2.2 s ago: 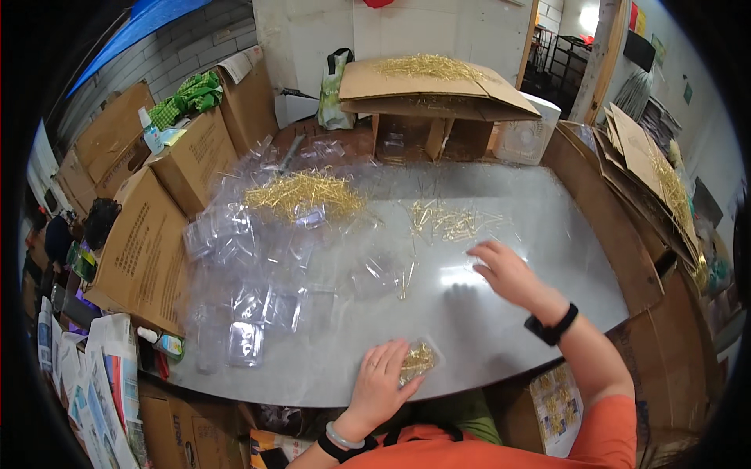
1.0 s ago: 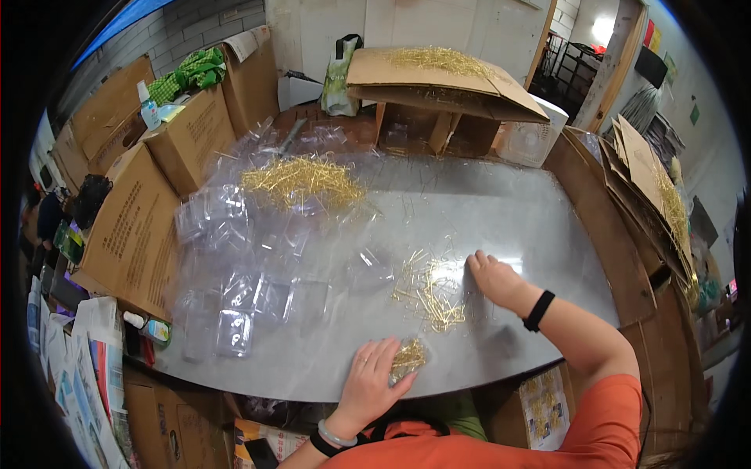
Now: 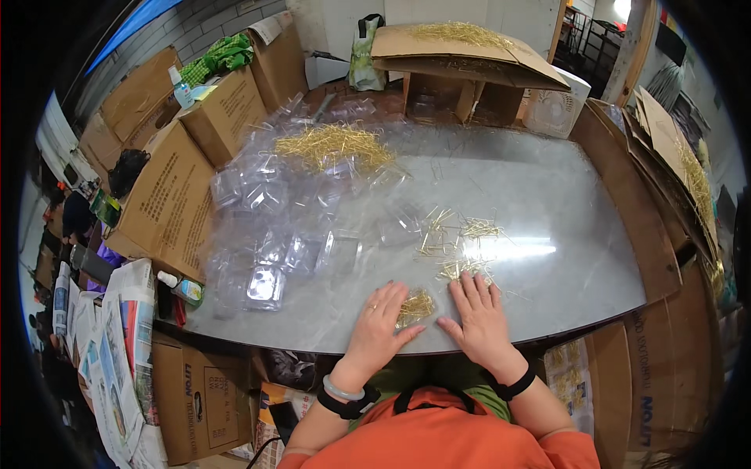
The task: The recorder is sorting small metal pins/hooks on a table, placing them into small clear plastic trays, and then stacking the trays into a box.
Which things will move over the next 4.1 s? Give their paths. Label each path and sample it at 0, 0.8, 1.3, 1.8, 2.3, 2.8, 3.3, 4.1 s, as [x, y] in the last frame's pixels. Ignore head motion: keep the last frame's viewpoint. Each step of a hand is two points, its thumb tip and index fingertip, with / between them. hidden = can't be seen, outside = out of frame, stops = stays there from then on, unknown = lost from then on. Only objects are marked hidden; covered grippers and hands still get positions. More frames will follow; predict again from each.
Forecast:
clear plastic tray filled with gold hooks: [413, 307] [418, 319] [409, 292] [389, 282] stops
small bunch of gold metal hooks: [466, 269] [475, 287] [463, 286] [467, 293] [453, 304] [461, 306] [454, 312] [454, 313]
left hand: [420, 327]/[403, 289] [418, 336]/[414, 308] [406, 316]/[397, 289] [441, 334]/[432, 296] [445, 337]/[435, 282] [461, 337]/[445, 288] [459, 334]/[444, 291] [459, 335]/[452, 294]
right hand: [440, 323]/[452, 285] [425, 318]/[428, 299] [463, 323]/[470, 293] [476, 321]/[495, 290] [482, 326]/[482, 308] [478, 327]/[481, 301] [478, 329]/[465, 302] [469, 321]/[465, 309]

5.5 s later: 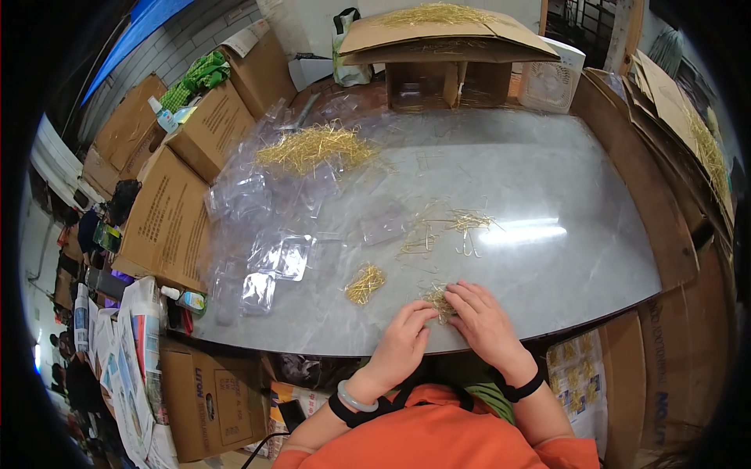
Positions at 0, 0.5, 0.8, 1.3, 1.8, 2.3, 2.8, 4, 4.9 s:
small bunch of gold metal hooks: [440, 304] [445, 306] [449, 309] [448, 315] [446, 313] [468, 315] [467, 317] [464, 305] [461, 305]
left hand: [431, 333]/[434, 308] [443, 330]/[440, 295] [429, 327]/[428, 290] [432, 323]/[439, 300] [423, 319]/[440, 293] [460, 334]/[460, 292] [456, 334]/[460, 298] [456, 324]/[453, 293] [459, 328]/[453, 295]
right hand: [452, 321]/[449, 293] [452, 325]/[453, 299] [455, 323]/[455, 296] [448, 329]/[452, 293] [453, 328]/[449, 303] [505, 303]/[509, 278] [475, 333]/[481, 285] [473, 333]/[482, 306] [479, 318]/[486, 291]

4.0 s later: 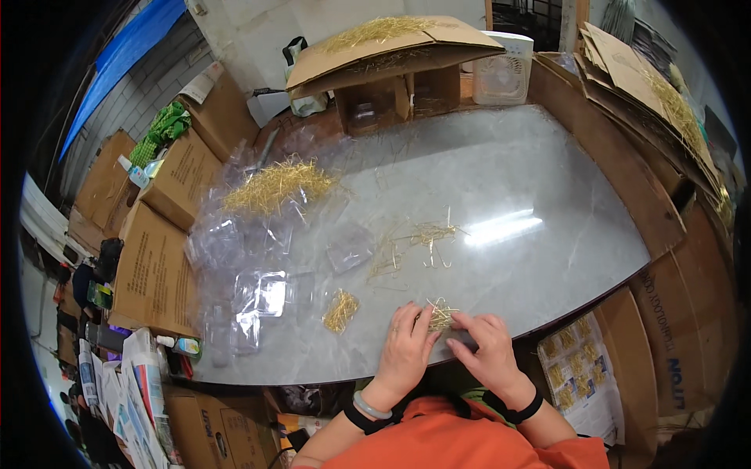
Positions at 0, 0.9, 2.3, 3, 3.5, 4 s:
small bunch of gold metal hooks: [440, 317] [436, 318] [436, 321] [434, 326] [428, 327] [413, 335]
left hand: [436, 336]/[427, 307] [439, 339]/[427, 309] [437, 339]/[427, 309] [436, 340]/[430, 308] [432, 352]/[420, 298] [413, 356]/[402, 319]
right hand: [453, 342]/[457, 315] [457, 327]/[458, 299] [459, 323]/[451, 310] [457, 325]/[441, 302] [433, 339]/[427, 312] [431, 345]/[424, 331]

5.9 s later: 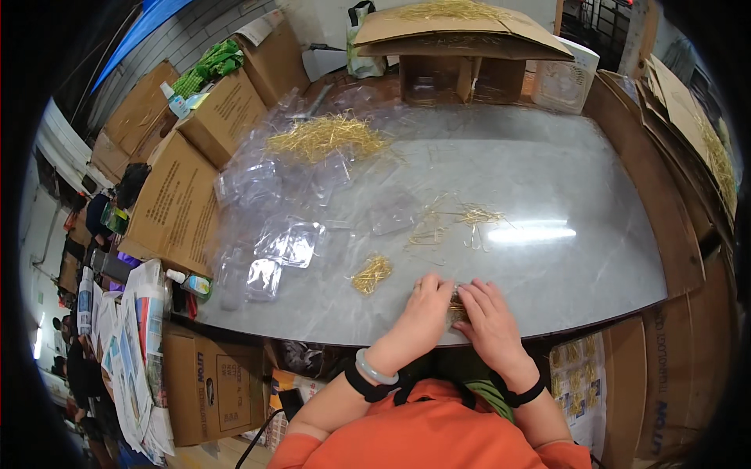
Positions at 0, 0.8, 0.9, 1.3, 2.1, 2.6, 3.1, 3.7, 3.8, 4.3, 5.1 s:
small bunch of gold metal hooks: [456, 306] [463, 305] [467, 306] [476, 310] [474, 305] [466, 304] [465, 305] [455, 311] [453, 312] stops
left hand: [435, 304]/[450, 283] [450, 324]/[458, 288] [459, 327]/[465, 287] [461, 321]/[470, 294] [454, 319]/[465, 297] [453, 318]/[460, 291] [454, 319]/[461, 291] [450, 317]/[456, 279] [450, 323]/[455, 282] [436, 327]/[428, 318] [438, 320]/[434, 313]
right hand: [461, 322]/[462, 289] [470, 326]/[473, 287] [471, 325]/[474, 285] [487, 338]/[506, 305] [497, 312]/[494, 298] [472, 325]/[481, 292] [475, 316]/[477, 296] [463, 322]/[461, 298] stops

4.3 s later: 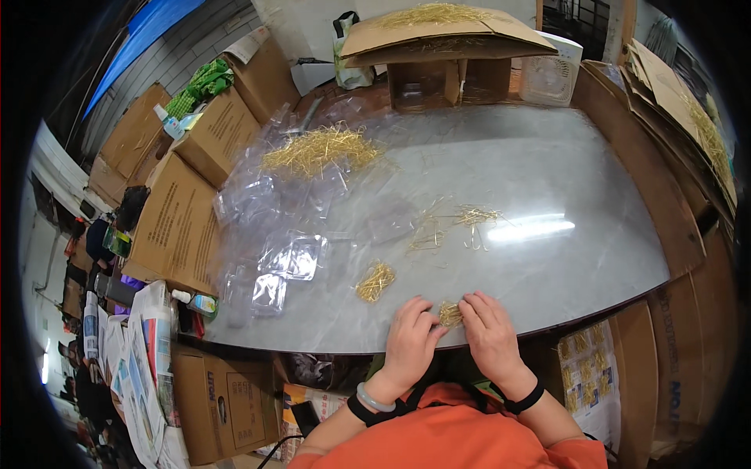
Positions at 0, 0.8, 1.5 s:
clear plastic tray filled with gold hooks: [375, 281] [375, 281] [379, 297]
left hand: [443, 329]/[434, 321] [444, 322]/[440, 316] [359, 308]/[363, 309]

